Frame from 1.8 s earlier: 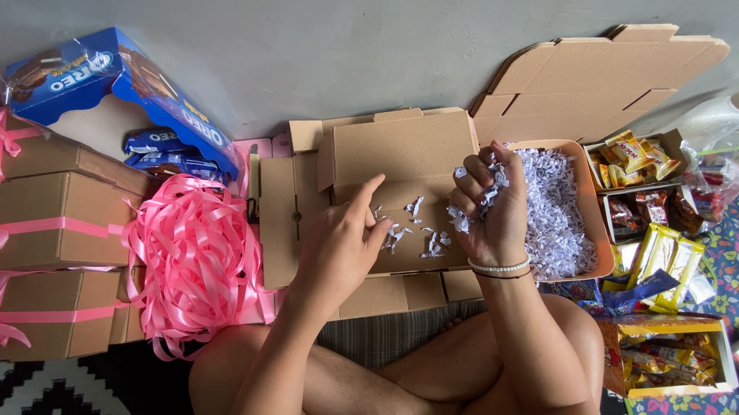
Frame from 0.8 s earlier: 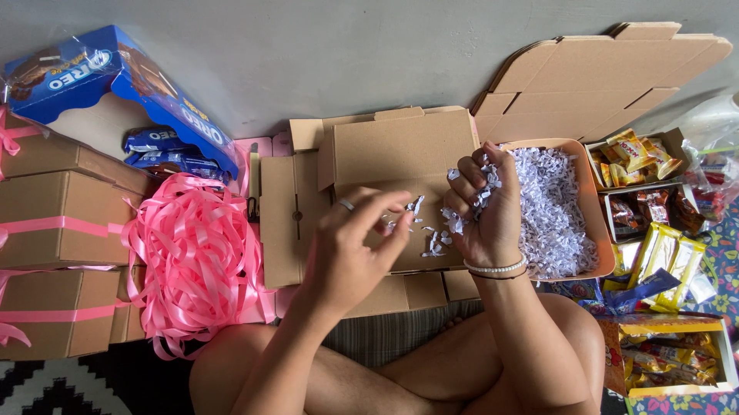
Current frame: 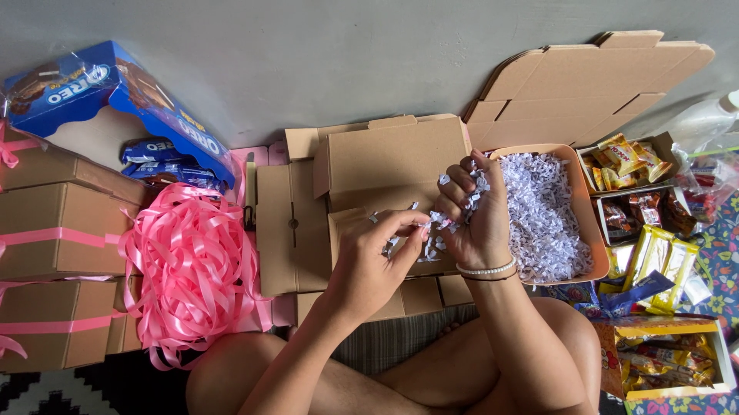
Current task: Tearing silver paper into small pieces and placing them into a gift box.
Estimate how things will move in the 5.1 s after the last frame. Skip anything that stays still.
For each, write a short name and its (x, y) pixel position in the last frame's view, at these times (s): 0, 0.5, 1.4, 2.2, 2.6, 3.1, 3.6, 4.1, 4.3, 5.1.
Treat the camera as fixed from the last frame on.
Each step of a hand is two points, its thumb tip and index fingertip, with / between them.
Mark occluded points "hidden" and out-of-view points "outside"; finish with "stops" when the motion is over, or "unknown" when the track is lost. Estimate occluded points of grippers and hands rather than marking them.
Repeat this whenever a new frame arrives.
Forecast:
left hand: (422, 230)/(429, 223) (402, 220)/(410, 218) (417, 228)/(422, 229) (369, 226)/(367, 231) (424, 238)/(428, 211) (424, 232)/(432, 213) (409, 223)/(415, 221) (377, 217)/(381, 216) (376, 252)/(381, 242) (424, 231)/(426, 213)
right hand: (478, 150)/(479, 169) (477, 151)/(477, 168) (467, 156)/(466, 175) (480, 152)/(481, 170) (468, 156)/(467, 177) (466, 158)/(463, 176) (465, 156)/(463, 174) (472, 154)/(473, 173) (474, 154)/(473, 172) (466, 158)/(463, 178)

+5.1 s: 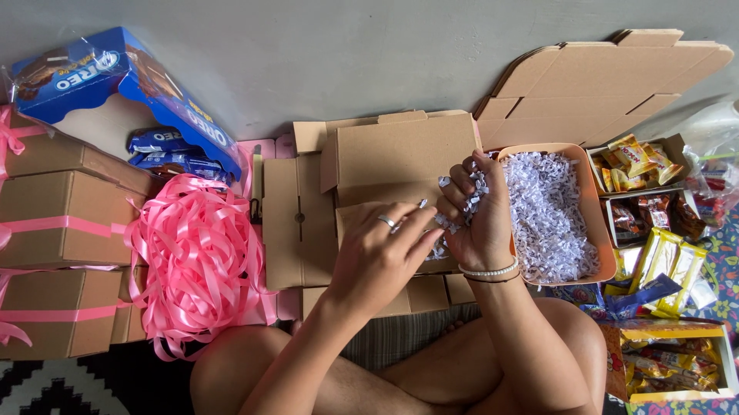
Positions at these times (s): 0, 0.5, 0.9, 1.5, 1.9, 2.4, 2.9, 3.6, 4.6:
clump of shredded white paper: (471, 193) (476, 192) (471, 194) (468, 193) (465, 190) (450, 192) (424, 212) (420, 213) (438, 199)
left hand: (434, 227)/(437, 209) (422, 220)/(423, 223) (442, 244)/(429, 237) (420, 240)/(418, 234) (410, 224)/(405, 192) (396, 204)/(405, 201) (412, 211)/(418, 188) (401, 206)/(408, 199) (398, 222)/(405, 197)
right hand: (479, 154)/(475, 175) (484, 150)/(482, 169) (478, 152)/(478, 173) (474, 157)/(472, 178) (467, 159)/(465, 179) (441, 167)/(444, 189) (401, 203)/(409, 226) (398, 211)/(402, 228) (415, 203)/(420, 221)

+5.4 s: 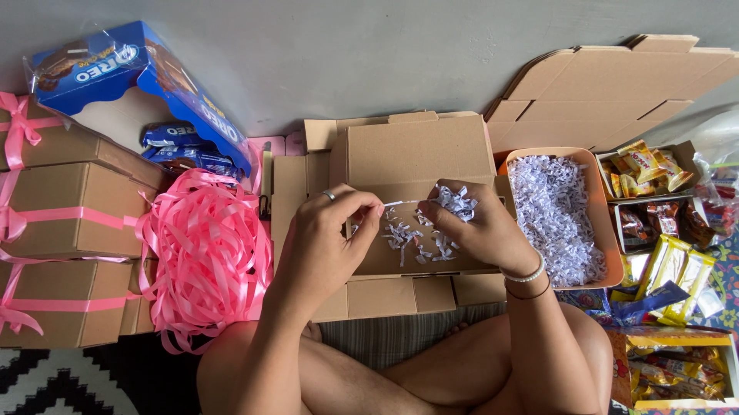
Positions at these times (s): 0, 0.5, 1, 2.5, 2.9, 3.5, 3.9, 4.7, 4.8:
clump of shredded white paper: (455, 204) (474, 202) (446, 223) (438, 228) stops
left hand: (376, 206)/(381, 213) (363, 221)/(371, 228) (413, 213)/(431, 198) (412, 214)/(418, 210) (414, 215)/(419, 213) (403, 221)/(400, 218) (427, 219)/(428, 220) (417, 222)/(426, 212) (420, 222)/(432, 217)
right hand: (428, 212)/(429, 222) (451, 207)/(447, 219) (433, 239)/(434, 207) (417, 241)/(424, 243) (413, 244)/(420, 247) (423, 241)/(425, 207) (417, 241)/(431, 248) (420, 232)/(419, 229) (417, 235)/(427, 239)

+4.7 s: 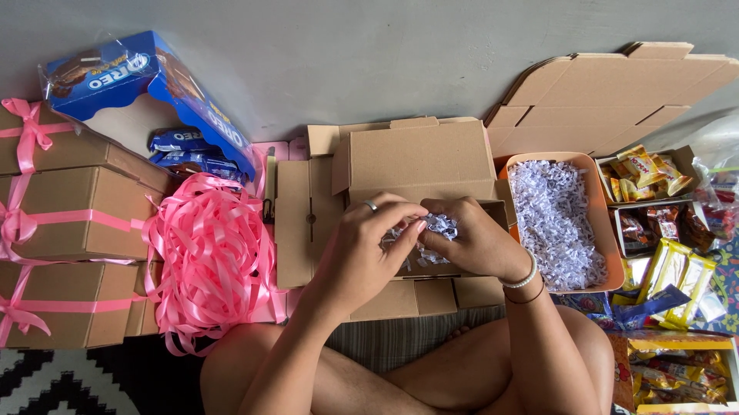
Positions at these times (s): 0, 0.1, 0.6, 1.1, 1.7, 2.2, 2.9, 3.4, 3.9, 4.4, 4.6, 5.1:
clump of shredded white paper: (439, 227) (439, 229) (434, 228) (440, 229) (446, 226) (458, 222) (459, 220) (441, 232) (444, 231) (436, 240) (431, 243) (470, 223)
left hand: (417, 224)/(426, 214) (420, 224)/(432, 219) (412, 213)/(423, 211) (407, 220)/(419, 214) (414, 219)/(421, 215) (404, 222)/(408, 215) (429, 226)/(421, 212) (411, 211)/(421, 210) (414, 211)/(417, 207) (404, 211)/(412, 215) (399, 215)/(408, 218) (409, 229)/(418, 213)
right hand: (420, 234)/(419, 231) (417, 238)/(428, 242) (413, 239)/(424, 241) (420, 239)/(427, 246) (432, 242)/(437, 214) (429, 227)/(439, 241) (446, 235)/(450, 234) (417, 241)/(424, 253) (425, 242)/(429, 217) (409, 246)/(418, 264) (409, 250)/(411, 263) (456, 241)/(456, 224)

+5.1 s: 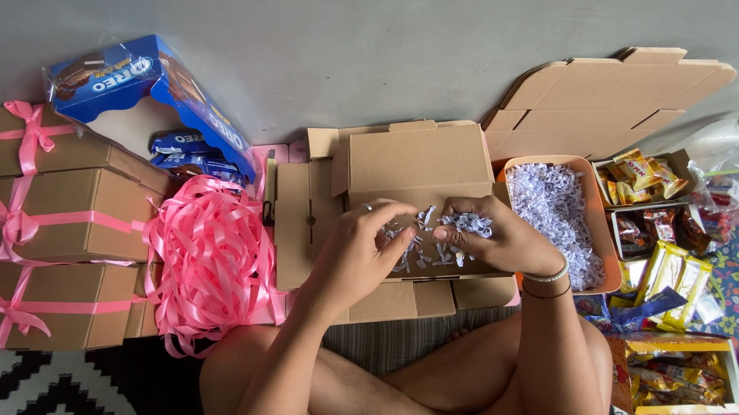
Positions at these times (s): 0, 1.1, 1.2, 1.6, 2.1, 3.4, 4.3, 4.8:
clump of shredded white paper: (468, 225) (461, 228) (463, 227) (475, 221) (471, 214) (470, 214) (475, 210) (479, 203)
left hand: (407, 230)/(417, 214) (412, 227)/(419, 226) (406, 222)/(412, 223) (376, 228)/(381, 233) (435, 235)/(433, 220) (420, 224)/(410, 190) (388, 226)/(395, 203) (448, 252)/(439, 233)
right hand: (454, 242)/(454, 225) (445, 244)/(445, 229) (446, 241)/(444, 230) (454, 236)/(457, 234) (444, 207)/(445, 223) (437, 213)/(438, 230) (440, 206)/(436, 218) (457, 176)/(453, 201)

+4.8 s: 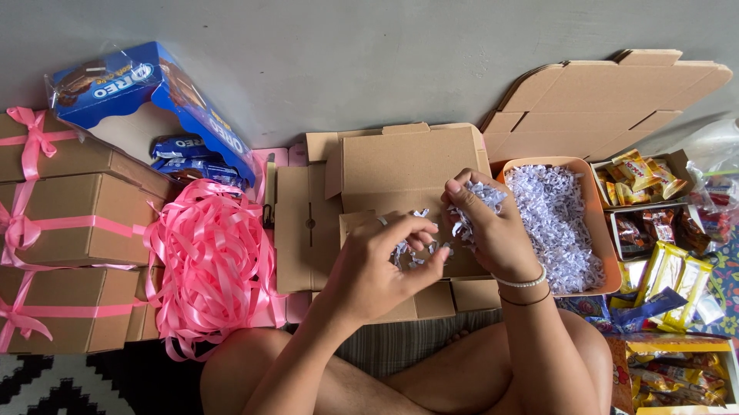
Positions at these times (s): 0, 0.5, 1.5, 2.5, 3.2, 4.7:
clump of shredded white paper: (476, 204) (463, 208) (460, 204) (457, 206) (470, 202) (493, 199)
left hand: (444, 252)/(436, 233) (433, 227)/(437, 232) (425, 223)/(431, 219) (428, 226)/(431, 217) (400, 216)/(403, 214) (398, 310)/(401, 322)
right hand: (453, 177)/(450, 202) (443, 177)/(438, 198) (436, 183)/(432, 200) (428, 185)/(425, 203) (447, 178)/(440, 196) (475, 174)/(470, 189)

